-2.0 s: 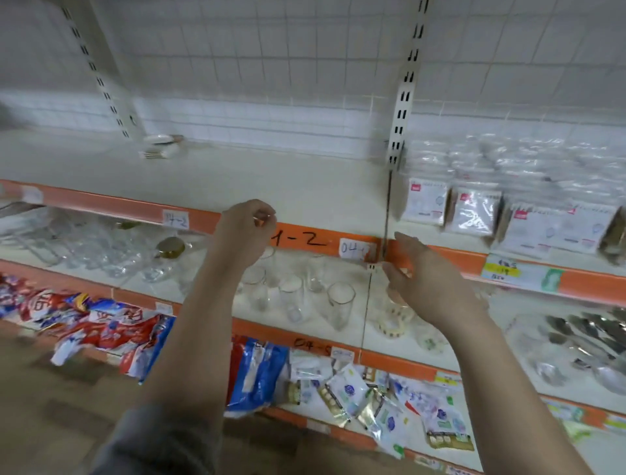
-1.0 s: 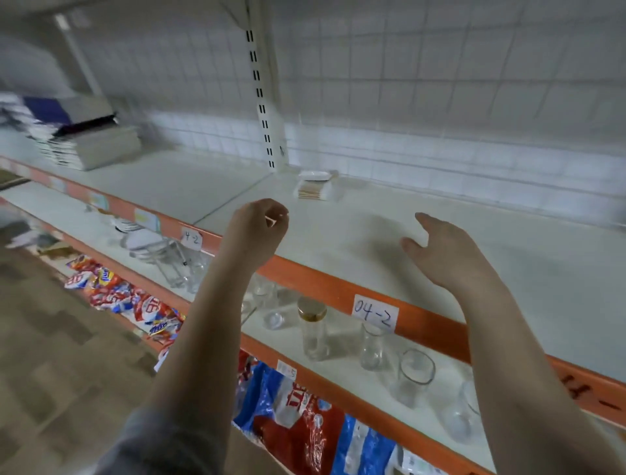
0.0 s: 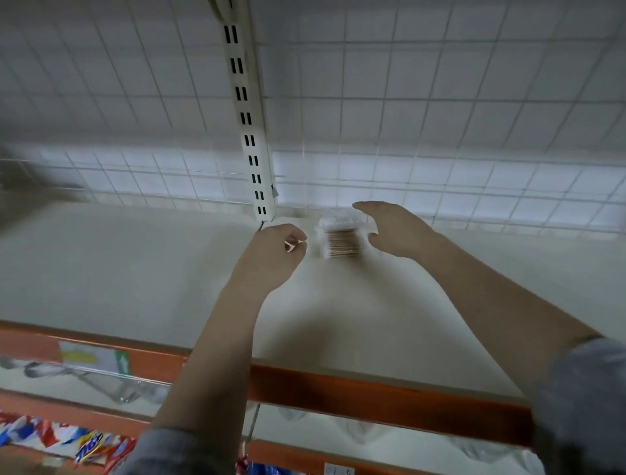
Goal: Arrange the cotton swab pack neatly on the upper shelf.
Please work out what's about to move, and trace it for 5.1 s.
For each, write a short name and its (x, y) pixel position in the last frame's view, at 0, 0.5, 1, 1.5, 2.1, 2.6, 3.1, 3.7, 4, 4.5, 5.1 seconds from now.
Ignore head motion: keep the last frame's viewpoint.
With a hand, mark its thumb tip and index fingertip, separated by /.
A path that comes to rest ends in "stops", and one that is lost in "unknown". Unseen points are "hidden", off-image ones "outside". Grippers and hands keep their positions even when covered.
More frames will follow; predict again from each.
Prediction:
bagged cotton swab pack: (341, 244) (341, 244) (341, 244) (331, 242) (342, 236) (407, 272) outside outside outside outside outside
bagged cotton swab pack: (340, 223) (332, 223) (348, 208) (407, 225) (431, 290) (541, 362) outside outside outside outside outside
left hand: (303, 240)/(307, 238) (288, 246)/(294, 244) (290, 244)/(295, 241) (334, 244)/(328, 221) (340, 236)/(340, 225) (400, 243)/(415, 253) outside outside outside outside outside
right hand: (372, 233)/(355, 199) (352, 235)/(330, 209) (352, 210)/(359, 213) (418, 221)/(423, 232) (446, 284)/(443, 306) (574, 352)/(543, 357) outside unknown

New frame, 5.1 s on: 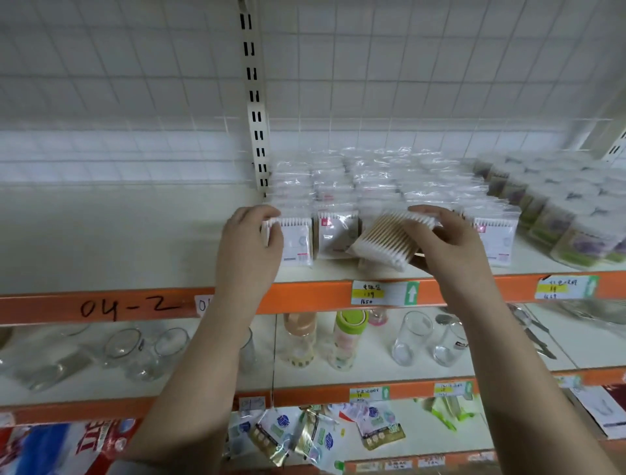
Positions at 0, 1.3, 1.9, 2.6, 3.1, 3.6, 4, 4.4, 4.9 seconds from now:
bagged cotton swab pack: (291, 240) (285, 240) (285, 240) (287, 237) (286, 230) (286, 228) (285, 228) (286, 226) (288, 214)
bagged cotton swab pack: (391, 240) (338, 242) (341, 243) (330, 260) stops
left hand: (275, 220)/(277, 207) (255, 232)/(253, 219) (243, 219)/(252, 213) (271, 186)/(278, 185) (272, 153)/(278, 150) (297, 163)/(288, 142) (300, 167)/(293, 148) (299, 162)/(294, 145) (297, 155)/(299, 145)
right hand: (405, 221)/(402, 213) (342, 234)/(344, 212) (321, 241)/(312, 194) (307, 242)/(296, 201) (299, 228)/(296, 181) (298, 231)/(295, 183) (298, 231)/(295, 193) (303, 242)/(305, 205) (302, 211)/(300, 185)

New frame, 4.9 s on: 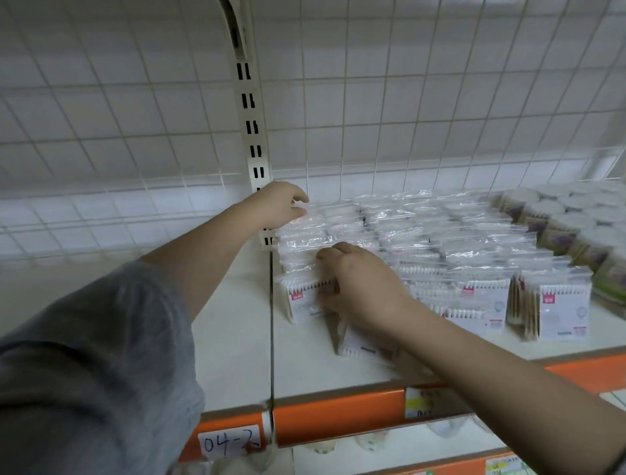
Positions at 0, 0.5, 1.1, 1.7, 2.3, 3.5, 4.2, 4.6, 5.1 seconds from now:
bagged cotton swab pack: (309, 298) (308, 296) (307, 300) (321, 342) stops
bagged cotton swab pack: (364, 338) (364, 338) (372, 327) (371, 328) (375, 321) (371, 309) (370, 295) stops
left hand: (307, 210)/(308, 197) (306, 235)/(311, 216) (307, 289)/(321, 251) (344, 218)/(338, 217) (347, 230)/(348, 221) (361, 234)/(363, 215) (337, 204)/(336, 211) (340, 218)/(341, 211) (274, 229)/(284, 232)
right hand: (325, 287)/(318, 254) (328, 279)/(325, 254) (352, 310)/(354, 254) (377, 340)/(365, 267) (385, 316)/(370, 264) (382, 305)/(360, 258) (372, 290)/(352, 231) (370, 287)/(359, 254) (361, 288)/(345, 231)

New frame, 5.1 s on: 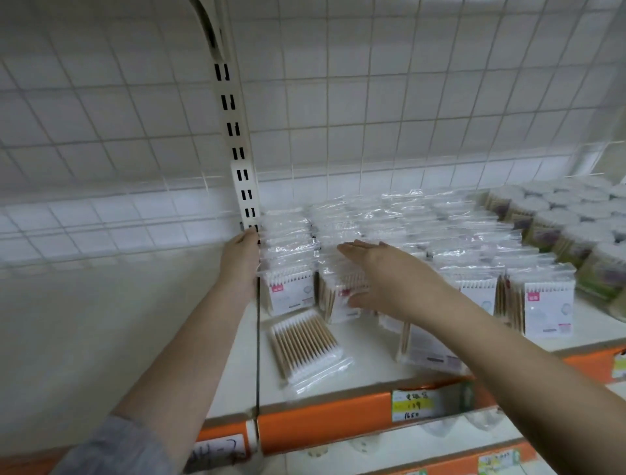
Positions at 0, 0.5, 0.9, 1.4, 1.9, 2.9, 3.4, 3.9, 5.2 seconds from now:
bagged cotton swab pack: (307, 347) (307, 347) (307, 347) (295, 347) (283, 323) (294, 314) (382, 340) stops
bagged cotton swab pack: (349, 301) (349, 306) (342, 311) (341, 299) (341, 299) (350, 301) stops
bagged cotton swab pack: (432, 348) (432, 348) (432, 348) (432, 348) (432, 348) (432, 348) (434, 350) (469, 347) (440, 306)
left hand: (260, 232)/(270, 235) (262, 232)/(275, 238) (254, 244)/(258, 228) (251, 263)/(263, 259) (234, 256)/(252, 251) (282, 295)/(281, 278) (331, 245)/(338, 244) (376, 229)/(380, 228) (380, 212)/(372, 203)
right hand: (347, 291)/(330, 232) (349, 292)/(337, 236) (343, 291)/(324, 245) (311, 379)/(283, 323) (303, 319)/(289, 309) (358, 281)/(351, 250) (423, 325)/(418, 266) (427, 348)/(397, 259) (426, 321)/(389, 248)

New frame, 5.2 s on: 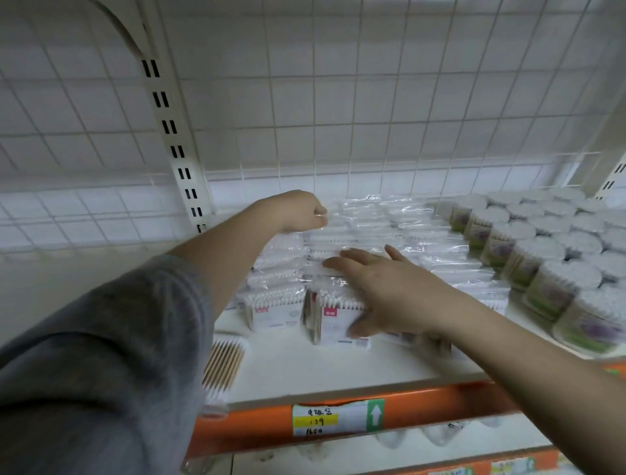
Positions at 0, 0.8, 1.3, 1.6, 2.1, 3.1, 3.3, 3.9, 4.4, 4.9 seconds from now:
left hand: (328, 217)/(325, 207) (346, 221)/(316, 212) (350, 222)/(320, 206) (352, 220)/(327, 195) (345, 216)/(327, 198) (332, 243)/(332, 219) (342, 232)/(335, 212) (382, 226)/(371, 207) (387, 211)/(357, 218) (385, 219)/(371, 215)
right hand: (348, 333)/(321, 255) (349, 331)/(323, 260) (349, 328)/(321, 261) (349, 320)/(321, 265) (344, 316)/(320, 260) (386, 303)/(379, 239) (390, 305)/(387, 245) (403, 302)/(392, 263) (401, 305)/(388, 257) (404, 302)/(383, 258)

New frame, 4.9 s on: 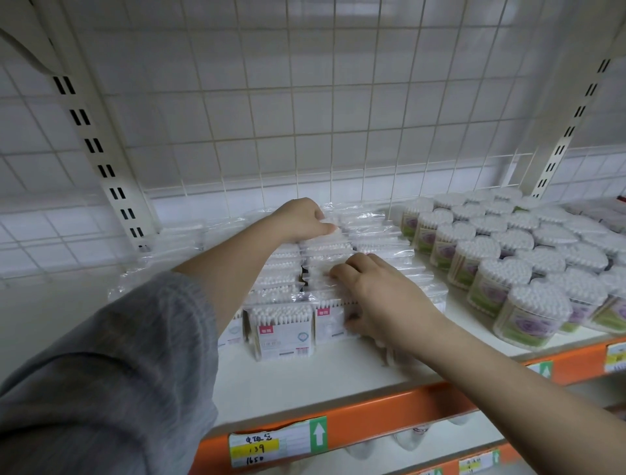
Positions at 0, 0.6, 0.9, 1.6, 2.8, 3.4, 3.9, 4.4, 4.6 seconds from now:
bagged cotton swab pack: (335, 319) (332, 309) stops
bagged cotton swab pack: (402, 357) (402, 357) (402, 357) (414, 339) (401, 324) (391, 312) (394, 312) (394, 311) (388, 304)
left hand: (335, 227)/(322, 224) (332, 223)/(316, 216) (329, 225)/(311, 219) (341, 214)/(335, 201) (369, 227)/(360, 225) (359, 203)/(359, 201) (355, 208)/(341, 215) (357, 211)/(355, 212) (347, 210)/(348, 209)
right hand: (349, 312)/(329, 269) (351, 302)/(327, 260) (354, 304)/(338, 269) (378, 314)/(365, 248) (405, 324)/(390, 265) (404, 338)/(393, 282) (399, 316)/(388, 266) (400, 320)/(390, 271) (396, 311)/(383, 265)

